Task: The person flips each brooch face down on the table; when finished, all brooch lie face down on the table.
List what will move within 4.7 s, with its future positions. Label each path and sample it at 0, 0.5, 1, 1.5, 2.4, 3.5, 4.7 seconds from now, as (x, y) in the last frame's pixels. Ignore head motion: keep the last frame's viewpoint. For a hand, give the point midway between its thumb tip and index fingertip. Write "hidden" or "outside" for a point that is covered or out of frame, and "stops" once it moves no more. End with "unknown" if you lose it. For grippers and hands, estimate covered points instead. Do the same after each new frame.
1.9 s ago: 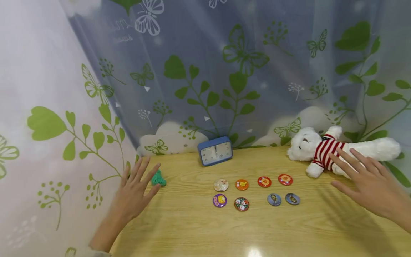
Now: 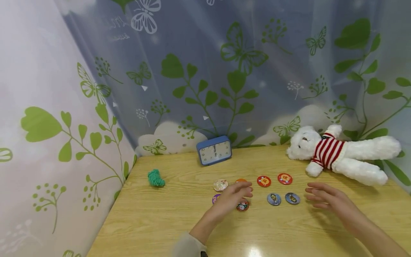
left hand: (249, 183) (270, 189) (286, 195) stops
right hand: (302, 184) (301, 184) (299, 185) (297, 187) (298, 190) (297, 197) (295, 192)

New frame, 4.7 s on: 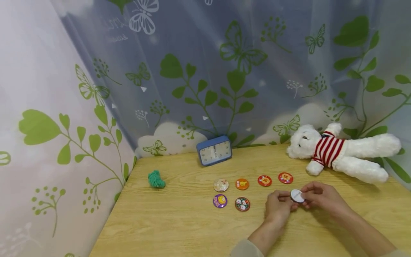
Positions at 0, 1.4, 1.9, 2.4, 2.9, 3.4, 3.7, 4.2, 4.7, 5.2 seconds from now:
right hand: (296, 191) (296, 190) (296, 191) (296, 188) (299, 179) (294, 173) (294, 171) (291, 170) stops

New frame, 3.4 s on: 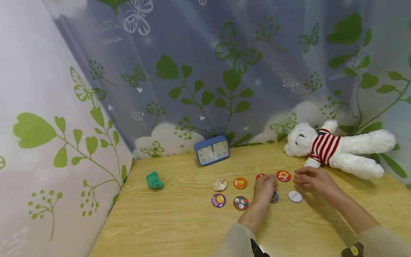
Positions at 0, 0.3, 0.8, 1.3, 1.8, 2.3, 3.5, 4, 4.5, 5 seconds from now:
right hand: (291, 171) (291, 169) (288, 168) (286, 169) (286, 171) (287, 173) (283, 170) (283, 167) (285, 168) (288, 171)

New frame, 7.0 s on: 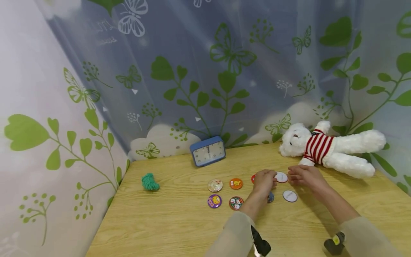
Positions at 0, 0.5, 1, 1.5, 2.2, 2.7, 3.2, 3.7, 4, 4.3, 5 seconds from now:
left hand: (274, 169) (263, 168) (249, 170) (248, 174) (251, 175) (252, 174) (253, 175) (253, 174) stops
right hand: (286, 166) (280, 164) (270, 166) (265, 168) (263, 171) (263, 172) (262, 174) (264, 174) (262, 171) stops

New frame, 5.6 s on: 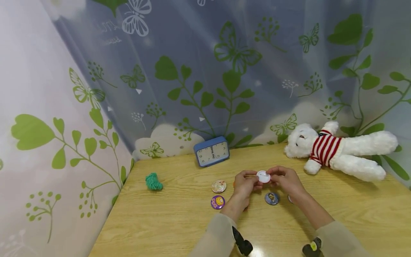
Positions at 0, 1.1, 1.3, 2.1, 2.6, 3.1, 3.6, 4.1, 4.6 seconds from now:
left hand: (256, 173) (257, 176) (256, 175) (257, 175) (257, 175) (258, 176) (259, 178) (260, 185) (261, 191)
right hand: (265, 173) (267, 176) (267, 175) (268, 173) (269, 173) (269, 171) (271, 172) (276, 179) (277, 186)

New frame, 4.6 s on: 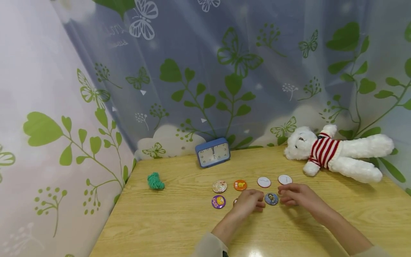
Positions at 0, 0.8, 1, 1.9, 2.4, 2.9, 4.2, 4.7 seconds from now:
right hand: (276, 187) (272, 192) (271, 193) (271, 193) (270, 193) (270, 195) (272, 195) (274, 194)

